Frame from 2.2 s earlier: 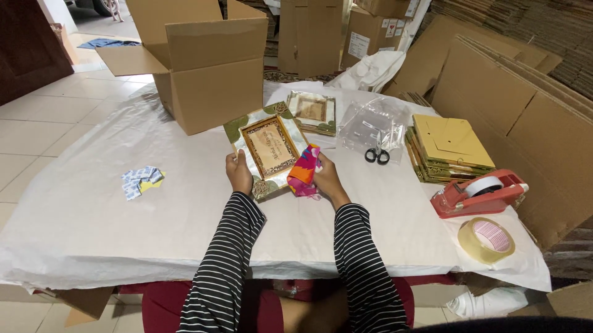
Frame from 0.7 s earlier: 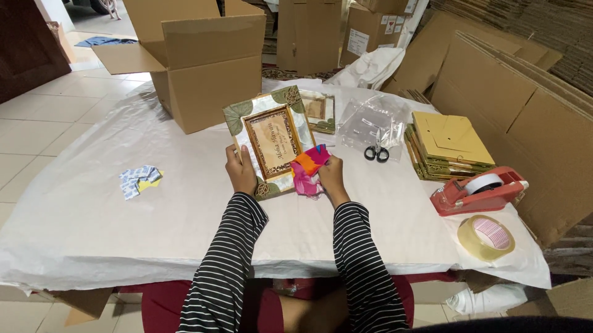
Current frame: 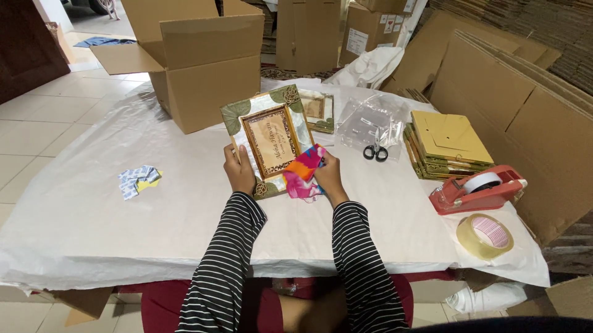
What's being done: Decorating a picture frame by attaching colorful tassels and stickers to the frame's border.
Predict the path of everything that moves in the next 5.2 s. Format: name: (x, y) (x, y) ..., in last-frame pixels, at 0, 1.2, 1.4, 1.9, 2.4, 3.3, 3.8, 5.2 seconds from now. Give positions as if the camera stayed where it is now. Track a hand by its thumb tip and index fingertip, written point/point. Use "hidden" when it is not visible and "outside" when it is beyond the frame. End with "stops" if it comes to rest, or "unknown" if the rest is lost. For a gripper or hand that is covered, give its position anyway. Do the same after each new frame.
green and white picture frame with gold trim: (271, 142) (273, 142) (274, 143) (274, 144) (274, 142) (277, 144) (279, 146) (288, 152)
left hand: (239, 147)/(241, 147) (240, 146)/(242, 147) (240, 147)/(243, 148) (241, 146)/(244, 147) (241, 147)/(243, 147) (243, 147)/(245, 146) (244, 147)/(248, 147) (254, 150)/(253, 148)
right hand: (305, 158)/(307, 158) (304, 161)/(307, 154) (315, 158)/(314, 158) (317, 158)/(313, 157) (312, 161)/(310, 160) (311, 157)/(311, 159) (320, 158)/(317, 167) (322, 157)/(319, 166)

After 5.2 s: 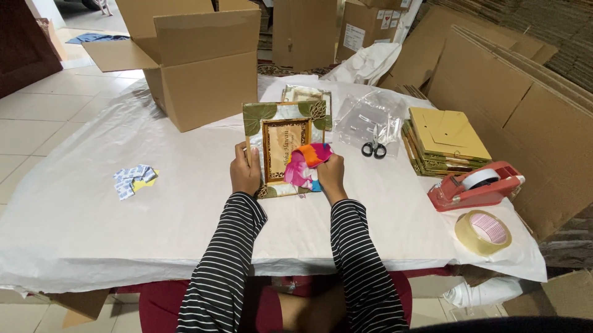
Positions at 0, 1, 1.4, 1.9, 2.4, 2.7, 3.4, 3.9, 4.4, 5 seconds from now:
green and white picture frame with gold trim: (286, 150) (289, 152) (289, 152) (290, 154) (292, 155) (295, 158) (297, 161) (296, 161) (293, 157) (293, 157)
pink and orange patterned cloth: (307, 166) (311, 162) (313, 160) (314, 162) (316, 162) (320, 162) (321, 164) (319, 162) (321, 161) (324, 161)
left hand: (252, 149)/(251, 147) (256, 151)/(254, 148) (256, 152)/(253, 148) (256, 153)/(254, 149) (257, 156)/(255, 151) (260, 159)/(255, 154) (261, 163)/(257, 155) (261, 162)/(256, 154) stops
right hand: (321, 155)/(317, 164) (322, 152)/(319, 160) (323, 152)/(320, 159) (323, 150)/(321, 157) (323, 152)/(323, 157) (328, 153)/(327, 159) (326, 151)/(327, 156) (324, 150)/(328, 156) (325, 153)/(326, 153) (325, 158)/(328, 159)

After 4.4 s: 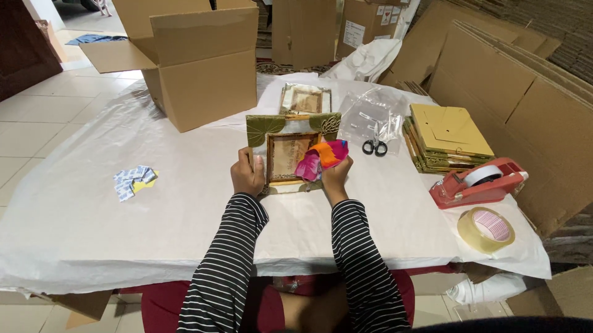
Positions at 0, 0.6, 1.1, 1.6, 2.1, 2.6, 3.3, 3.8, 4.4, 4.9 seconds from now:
pink and orange patterned cloth: (321, 159) (324, 159) (320, 161) (320, 159) (314, 158) (311, 160) (308, 163) (312, 161) stops
right hand: (324, 151)/(326, 152) (325, 157)/(328, 158) (318, 151)/(323, 152) (317, 156)/(322, 156) (310, 151)/(314, 150) (311, 151)/(313, 151) (308, 153)/(312, 152) (313, 153)/(316, 152) stops

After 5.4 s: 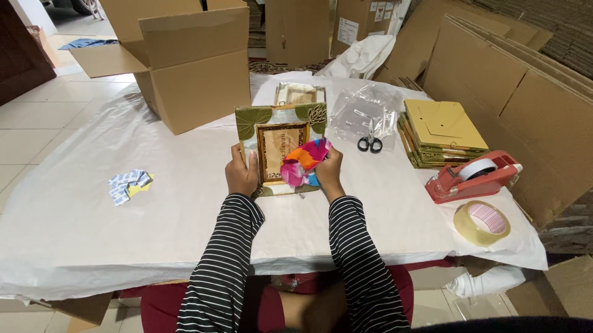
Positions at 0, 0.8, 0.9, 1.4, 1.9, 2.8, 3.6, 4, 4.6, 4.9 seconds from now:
green and white picture frame with gold trim: (283, 151) (296, 157) (293, 155) (285, 149) (284, 148) (278, 145) stops
pink and orange patterned cloth: (304, 162) (319, 157) (316, 156) (312, 157) (309, 160) (305, 167) (306, 168) (307, 164) (305, 165) (303, 170)
left hand: (251, 152)/(247, 147) (264, 161)/(256, 152) (262, 159)/(255, 151) (252, 154)/(249, 147) (251, 153)/(248, 146) (246, 151)/(244, 146) stops
right hand: (311, 146)/(311, 153) (320, 142)/(322, 147) (319, 143)/(321, 147) (315, 150)/(313, 152) (313, 148)/(312, 153) (306, 158)/(308, 156) (309, 156)/(311, 160) (312, 154)/(310, 159) (309, 156)/(303, 159) (307, 160)/(301, 161)

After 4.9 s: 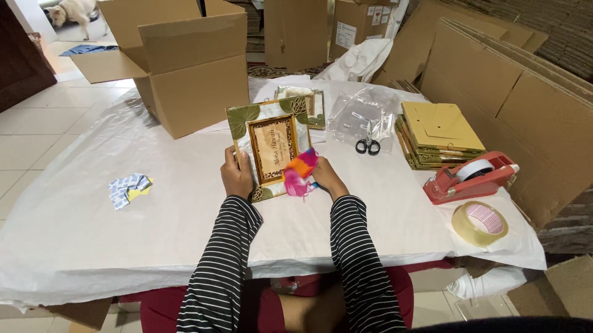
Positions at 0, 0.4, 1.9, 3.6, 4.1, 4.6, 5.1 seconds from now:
green and white picture frame with gold trim: (273, 149) (274, 148) (279, 151) (288, 165) (288, 166) (286, 159) (293, 157)
pink and orange patterned cloth: (300, 172) (299, 172) (300, 165) (312, 173) (312, 174) (310, 171) (318, 170)
right hand: (304, 163)/(298, 164) (298, 166)/(294, 163) (305, 151)/(309, 149) (309, 158)/(320, 161) (311, 163)/(321, 162) (308, 158)/(319, 162) (318, 155)/(324, 159)

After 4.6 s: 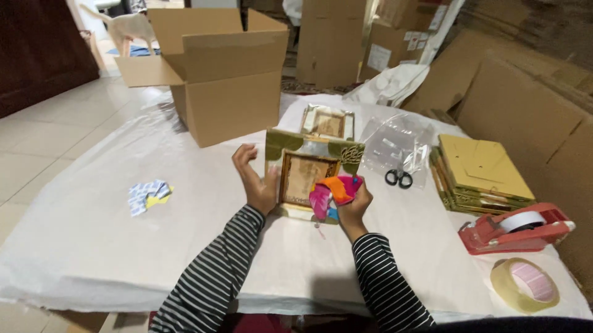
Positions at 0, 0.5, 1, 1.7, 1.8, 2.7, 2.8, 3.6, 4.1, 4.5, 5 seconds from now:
green and white picture frame with gold trim: (310, 179) (318, 178) (324, 182) (319, 176) (319, 177) (314, 174) (314, 174) (326, 177) stops
pink and orange patterned cloth: (334, 194) (342, 194) (306, 189) (292, 193) (293, 197) (286, 216) (286, 214) (294, 188) (297, 190) (294, 201) (294, 203)
left hand: (277, 166)/(256, 149) (284, 168)/(281, 174) (280, 178)/(286, 176) (280, 188)/(282, 176) (279, 189)/(282, 175) (283, 183)/(281, 171) (282, 187)/(281, 172) (295, 186)/(288, 174) (293, 186)/(288, 177) (287, 184)/(288, 176) (285, 185)/(289, 177)
right hand: (333, 180)/(344, 186) (344, 178)/(350, 183) (301, 177)/(307, 182) (283, 205)/(280, 198) (283, 205)/(278, 197) (282, 214)/(280, 208) (283, 208)/(281, 202) (297, 178)/(292, 160) (295, 186)/(292, 172) (293, 198)/(288, 191) (291, 202)/(286, 198)

